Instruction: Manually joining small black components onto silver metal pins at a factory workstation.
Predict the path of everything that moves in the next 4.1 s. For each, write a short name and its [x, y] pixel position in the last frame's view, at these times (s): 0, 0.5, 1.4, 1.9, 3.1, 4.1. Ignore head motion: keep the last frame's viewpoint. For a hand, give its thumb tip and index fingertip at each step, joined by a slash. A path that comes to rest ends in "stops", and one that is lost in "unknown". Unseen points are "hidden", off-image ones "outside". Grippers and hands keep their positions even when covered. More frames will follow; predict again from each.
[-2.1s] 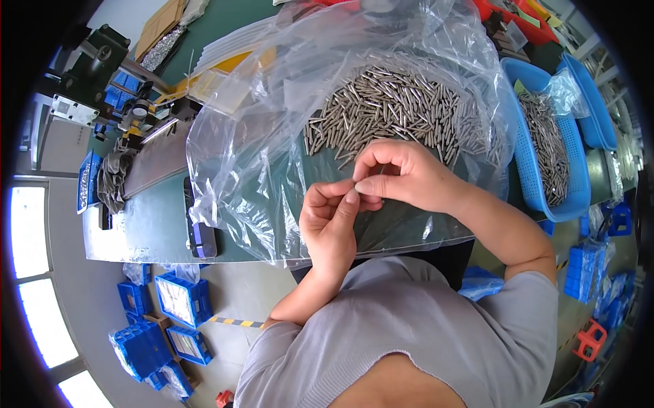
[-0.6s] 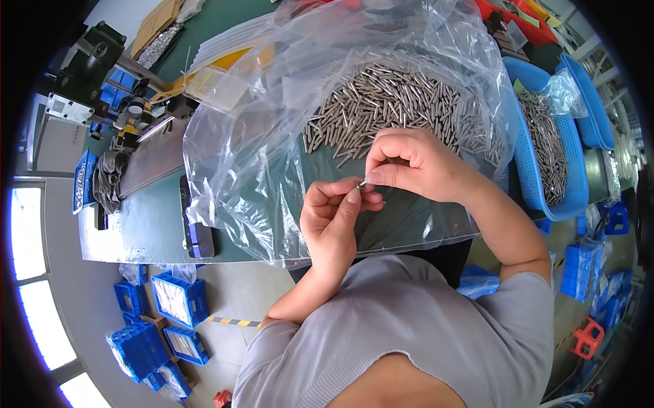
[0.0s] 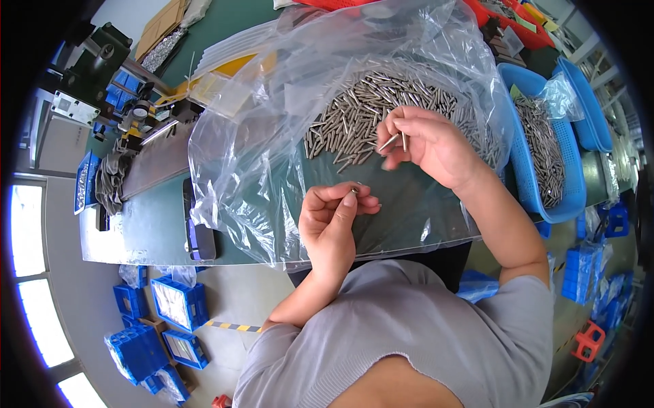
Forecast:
silver metal pin: hidden hidden [357, 184] [377, 141] hidden hidden
right hand: [399, 117]/[391, 127] [367, 170]/[369, 160] [360, 175]/[359, 175] [377, 144]/[379, 141] [359, 187]/[362, 183] [382, 159]/[391, 154]

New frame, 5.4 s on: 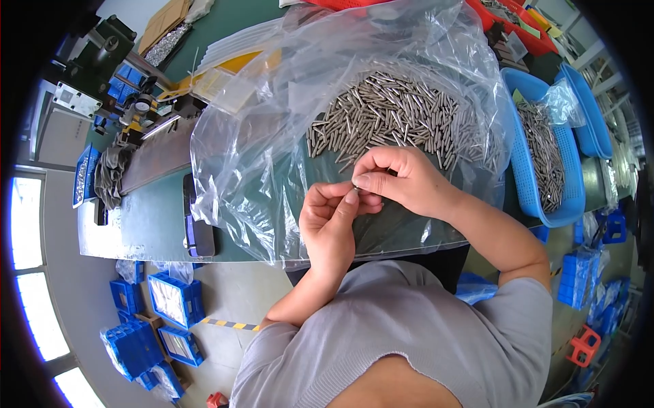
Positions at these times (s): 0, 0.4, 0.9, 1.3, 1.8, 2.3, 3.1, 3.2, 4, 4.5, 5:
small dark ring component: [356, 190] [356, 190] [357, 190] [357, 187] [354, 190] [343, 193] [339, 194] [339, 193] [342, 190] [344, 191] [325, 203]
silver metal pin: hidden hidden hidden [363, 171] [355, 186] [384, 160] hidden hidden hidden hidden hidden
left hand: [349, 194]/[348, 186] [349, 195]/[348, 191] [350, 196]/[348, 191] [349, 192]/[350, 187] [347, 195]/[347, 187] [337, 197]/[337, 191] [333, 197]/[332, 193] [333, 197]/[332, 193] [334, 195]/[334, 190] [336, 195]/[336, 189] [318, 210]/[314, 201]
right hand: [362, 182]/[359, 182] [376, 148]/[375, 153] [368, 171]/[374, 165] [370, 157]/[364, 160] [361, 183]/[359, 181] [386, 145]/[383, 151] [443, 157]/[450, 151] [476, 142]/[483, 137] [368, 171]/[362, 163] [371, 158]/[374, 155] [358, 201]/[352, 195]

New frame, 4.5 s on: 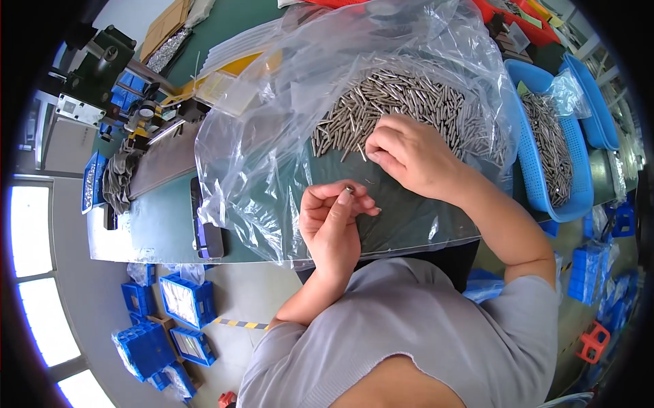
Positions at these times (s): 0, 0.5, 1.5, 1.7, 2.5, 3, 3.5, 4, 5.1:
small dark ring component: [349, 190] [331, 202] [343, 194] [352, 193] [360, 190] [363, 188] [362, 188] [361, 188] hidden
silver metal pin: hidden hidden [362, 190] [370, 184] [362, 185] [377, 157] hidden hidden hidden
silver metal pin: hidden hidden hidden hidden hidden hidden [357, 154] [369, 181] hidden
left hand: [342, 194]/[342, 188] [324, 209]/[319, 201] [334, 202]/[331, 195] [343, 199]/[342, 192] [352, 194]/[351, 186] [357, 195]/[355, 189] stops
right hand: [376, 156]/[378, 152] [365, 199]/[358, 193] [372, 189]/[377, 183] [377, 172]/[381, 168] [372, 165]/[368, 173] [385, 143]/[382, 146] [368, 160]/[375, 151] [378, 171]/[388, 168] [388, 145]/[391, 136]

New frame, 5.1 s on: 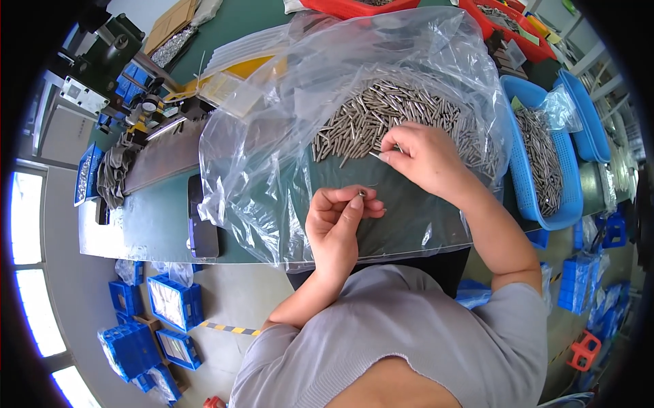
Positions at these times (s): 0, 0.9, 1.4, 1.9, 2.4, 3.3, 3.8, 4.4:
silver metal pin: [376, 155] [372, 173] hidden hidden hidden hidden hidden hidden
silver metal pin: hidden hidden hidden hidden hidden hidden [404, 162] [383, 168]
small bunch of silver metal pins: hidden hidden hidden [407, 141] [401, 154] [390, 174] [421, 135] hidden
right hand: [386, 154]/[390, 145] [379, 163]/[386, 158] [368, 189]/[375, 183] [405, 120]/[397, 135] [377, 162]/[381, 155] [368, 190]/[366, 189] [415, 117]/[407, 121] [399, 168]/[400, 161]

